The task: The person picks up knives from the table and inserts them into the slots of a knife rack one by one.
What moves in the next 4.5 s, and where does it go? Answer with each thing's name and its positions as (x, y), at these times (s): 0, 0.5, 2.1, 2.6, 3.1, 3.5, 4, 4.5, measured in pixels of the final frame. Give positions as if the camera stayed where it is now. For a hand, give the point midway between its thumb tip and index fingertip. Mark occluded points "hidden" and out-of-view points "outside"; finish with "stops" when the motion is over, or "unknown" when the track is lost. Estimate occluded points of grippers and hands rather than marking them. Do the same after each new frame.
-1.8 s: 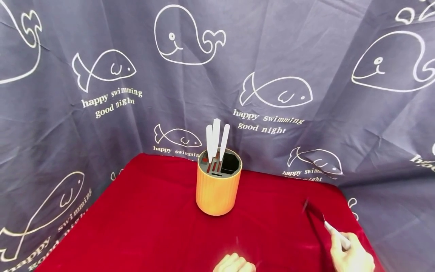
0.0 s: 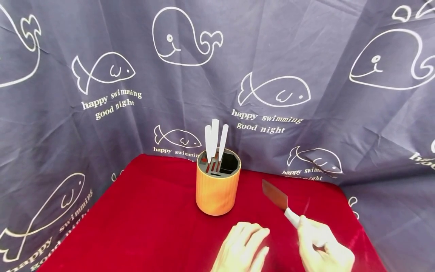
white-handled cleaver knife: (286, 209) (268, 210) (251, 215) (247, 221) (255, 229) (248, 223) (242, 215) (234, 211)
left hand: (266, 240) (265, 236) (262, 240) (257, 238) (254, 231) (248, 225) (241, 220) (233, 214)
right hand: (304, 220) (281, 220) unknown

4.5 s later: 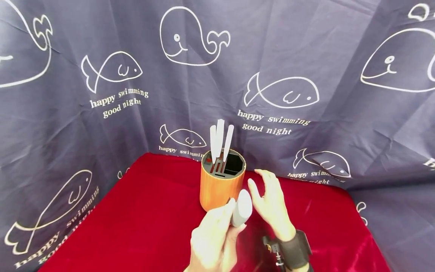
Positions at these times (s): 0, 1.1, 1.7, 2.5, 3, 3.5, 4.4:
white-handled cleaver knife: (239, 213) (229, 207) (226, 202) (225, 192) (224, 177) (223, 162) (223, 157)
left hand: (237, 216) (228, 212) (228, 208) (225, 200) (224, 180) (222, 165) (221, 158)
right hand: (251, 179) (238, 190) (236, 172) stops

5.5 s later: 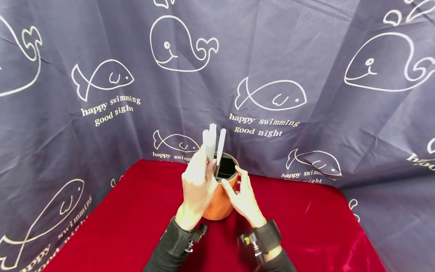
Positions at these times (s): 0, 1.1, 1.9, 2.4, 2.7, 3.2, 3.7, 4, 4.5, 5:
left hand: (208, 153) (204, 149) (203, 144) (206, 144) (208, 144) (209, 144) (213, 151) (212, 153) (213, 155) (214, 159)

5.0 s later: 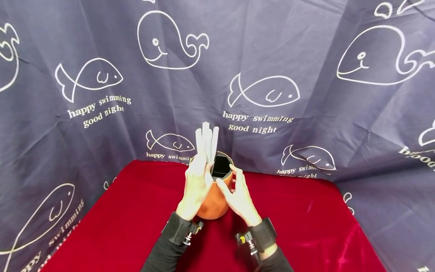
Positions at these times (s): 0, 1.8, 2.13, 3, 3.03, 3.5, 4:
left hand: (207, 158) (211, 150) (216, 159) (208, 158) stops

